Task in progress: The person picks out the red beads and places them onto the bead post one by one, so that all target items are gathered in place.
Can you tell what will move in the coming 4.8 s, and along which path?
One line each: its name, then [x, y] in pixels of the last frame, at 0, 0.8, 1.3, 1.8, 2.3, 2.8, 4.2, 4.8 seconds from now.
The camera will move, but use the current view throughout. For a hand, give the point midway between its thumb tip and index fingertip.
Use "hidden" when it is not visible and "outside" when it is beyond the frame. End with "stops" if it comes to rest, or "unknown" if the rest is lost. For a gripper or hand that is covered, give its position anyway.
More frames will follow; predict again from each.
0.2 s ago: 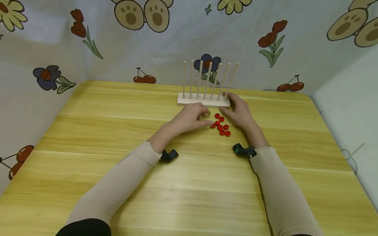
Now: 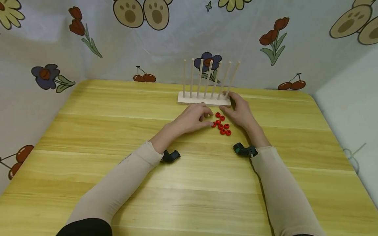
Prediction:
red bead: [214, 125] [215, 123] [213, 120] [211, 110] [193, 74] [186, 59] [184, 96] [184, 96]
left hand: [216, 120] [218, 125] [217, 121] [214, 111] [198, 74] [190, 58] [213, 108] [218, 113]

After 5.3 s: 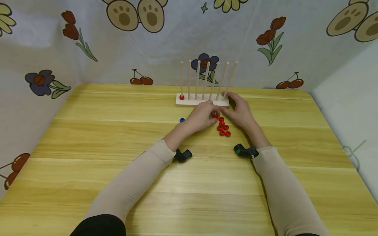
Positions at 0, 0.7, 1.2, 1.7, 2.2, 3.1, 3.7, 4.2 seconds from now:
red bead: [216, 116] [211, 104] [198, 81] [180, 60] [181, 62] [183, 95] stops
left hand: [221, 119] [216, 106] [203, 80] [186, 59] [188, 61] [186, 58] [213, 91] [221, 113]

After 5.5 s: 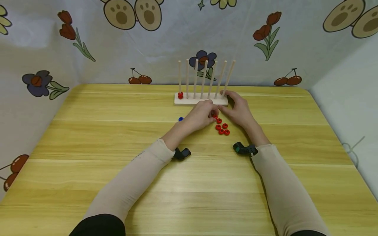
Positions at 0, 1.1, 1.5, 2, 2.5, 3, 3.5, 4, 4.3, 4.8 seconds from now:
red bead: [215, 117] [210, 95] [198, 70] [181, 60] [179, 59] [180, 90] stops
left hand: [219, 118] [215, 96] [204, 68] [186, 57] [185, 58] [183, 54] [199, 66] [214, 96] [214, 102] [216, 109]

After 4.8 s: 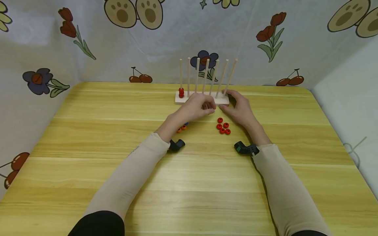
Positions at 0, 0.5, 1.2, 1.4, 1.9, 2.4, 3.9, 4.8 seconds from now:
red bead: [220, 120] [220, 120] [219, 120] [219, 118] [216, 105] [198, 67] hidden hidden
left hand: [217, 111] [224, 121] [223, 122] [223, 120] [221, 107] [203, 67] [191, 59] [214, 94]

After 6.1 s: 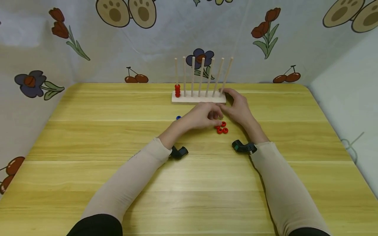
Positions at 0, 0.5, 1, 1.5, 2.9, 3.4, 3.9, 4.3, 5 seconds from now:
red bead: [217, 127] [217, 125] [216, 120] [209, 90] [175, 58] [177, 83] stops
left hand: [224, 121] [223, 123] [220, 121] [215, 91] [180, 57] [178, 55] [205, 79] [212, 98] [220, 114]

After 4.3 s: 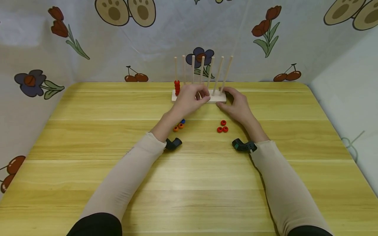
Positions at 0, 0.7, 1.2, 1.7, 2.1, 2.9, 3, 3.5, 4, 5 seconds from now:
red bead: [223, 123] [223, 123] [223, 123] [224, 122] [221, 120] [217, 117] [217, 116] [215, 102] [194, 69] [176, 59]
left hand: [212, 97] [220, 113] [227, 120] [229, 123] [225, 121] [222, 119] [222, 118] [220, 103] [200, 69] [181, 58]

